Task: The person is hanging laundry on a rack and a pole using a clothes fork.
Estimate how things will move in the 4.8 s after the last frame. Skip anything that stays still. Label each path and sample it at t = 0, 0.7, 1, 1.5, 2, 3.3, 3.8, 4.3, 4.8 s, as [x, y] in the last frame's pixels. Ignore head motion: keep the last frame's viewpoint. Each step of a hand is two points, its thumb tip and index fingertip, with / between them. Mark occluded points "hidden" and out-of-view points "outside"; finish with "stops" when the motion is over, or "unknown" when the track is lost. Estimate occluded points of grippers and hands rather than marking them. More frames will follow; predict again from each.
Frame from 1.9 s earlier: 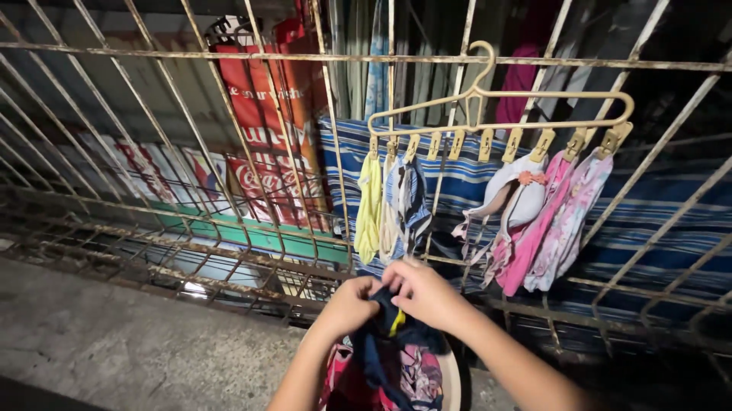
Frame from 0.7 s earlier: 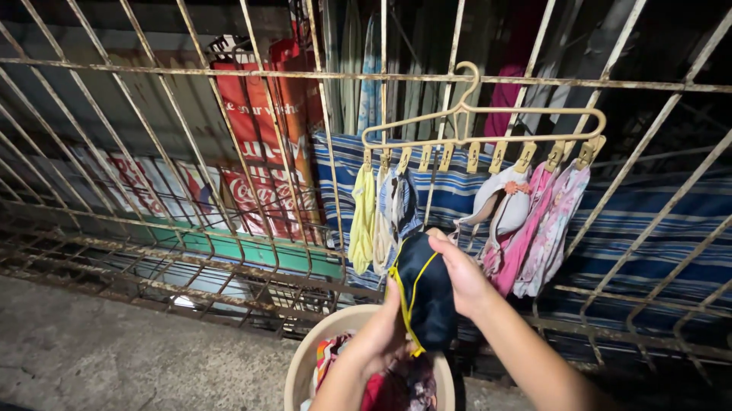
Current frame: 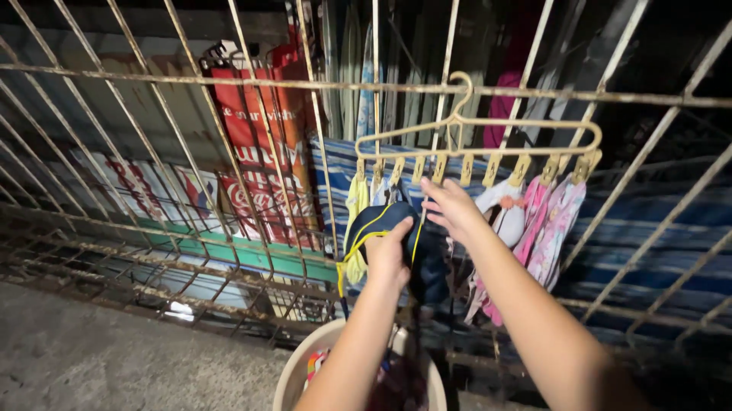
navy bra with yellow straps: [400, 237] [381, 207] [376, 206] [380, 203] [385, 203] [419, 227] [417, 210] [425, 225] [425, 225]
left hand: [411, 221]/[405, 212] [400, 202]/[390, 197] [398, 200]/[386, 193] [402, 203]/[388, 193] [408, 200]/[399, 193] [397, 236]/[394, 210] [407, 235]/[396, 218] [398, 255]/[381, 231] [324, 394]/[335, 366]
right hand: [426, 182]/[426, 186] [412, 161]/[414, 162] [412, 163]/[409, 163] [418, 163]/[410, 163] [416, 169]/[408, 171] [438, 220]/[437, 207] [413, 240]/[450, 194] [404, 290]/[410, 253] [355, 407]/[350, 366]

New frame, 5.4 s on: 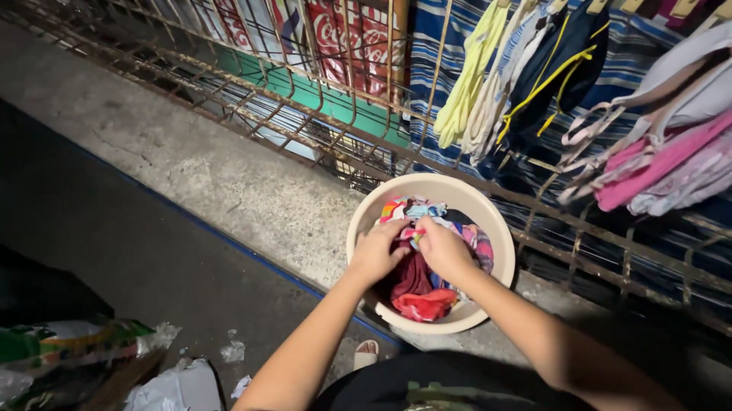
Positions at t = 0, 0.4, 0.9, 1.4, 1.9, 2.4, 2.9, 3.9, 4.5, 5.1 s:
multicolored striped bra: [405, 229] [425, 224] [446, 217] [573, 163] [451, 236] [483, 231] [575, 156] [675, 31] [658, 28] [710, 5]
left hand: [406, 254]/[407, 221] [405, 221]/[408, 213] [432, 190]/[434, 176] [472, 199]/[465, 175] [430, 215]/[442, 196] [422, 189]/[414, 190] [524, 127]/[554, 130] [668, 33]/[673, 33] [665, 31]/[649, 51] [698, 17]/[697, 15]
right hand: [422, 237]/[420, 231] [439, 227]/[441, 220] [451, 212]/[440, 210] [568, 116]/[554, 105] [504, 196]/[496, 200] [473, 217]/[459, 205] [547, 132]/[544, 122] outside outside outside

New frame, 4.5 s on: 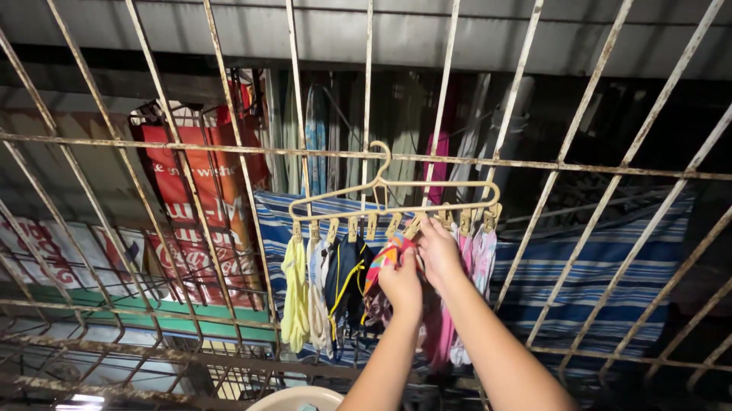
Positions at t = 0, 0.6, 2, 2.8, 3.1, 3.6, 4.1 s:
multicolored striped bra: [389, 260] [395, 254] [410, 268] stops
left hand: [409, 248]/[410, 259] [413, 245]/[414, 242] [377, 292]/[377, 274] outside outside outside outside
right hand: [424, 219]/[417, 214] [424, 218]/[414, 215] [410, 354]/[413, 324] outside outside outside outside

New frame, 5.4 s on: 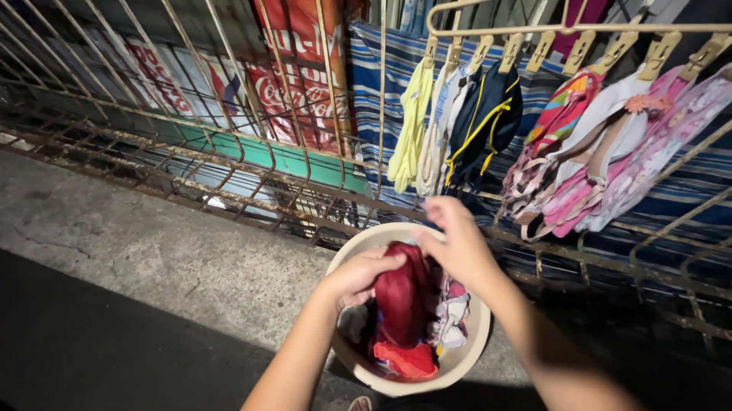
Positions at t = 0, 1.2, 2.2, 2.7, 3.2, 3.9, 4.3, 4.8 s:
maroon bra: [401, 295] [438, 215] [476, 121] [471, 117] [474, 113] [514, 117] [516, 106] [507, 107]
left hand: [401, 259]/[413, 257] [446, 184]/[450, 183] [515, 91]/[509, 88] [509, 96]/[504, 94] [519, 92]/[516, 85] [498, 125]/[499, 96] [524, 127]/[512, 103] [494, 119]/[491, 110]
right hand: [413, 241]/[420, 222] [482, 190]/[470, 189] [539, 48]/[532, 52] [539, 49]/[523, 60] [538, 56]/[519, 69] [543, 99]/[541, 84] [548, 100]/[546, 84] [539, 105]/[538, 85]

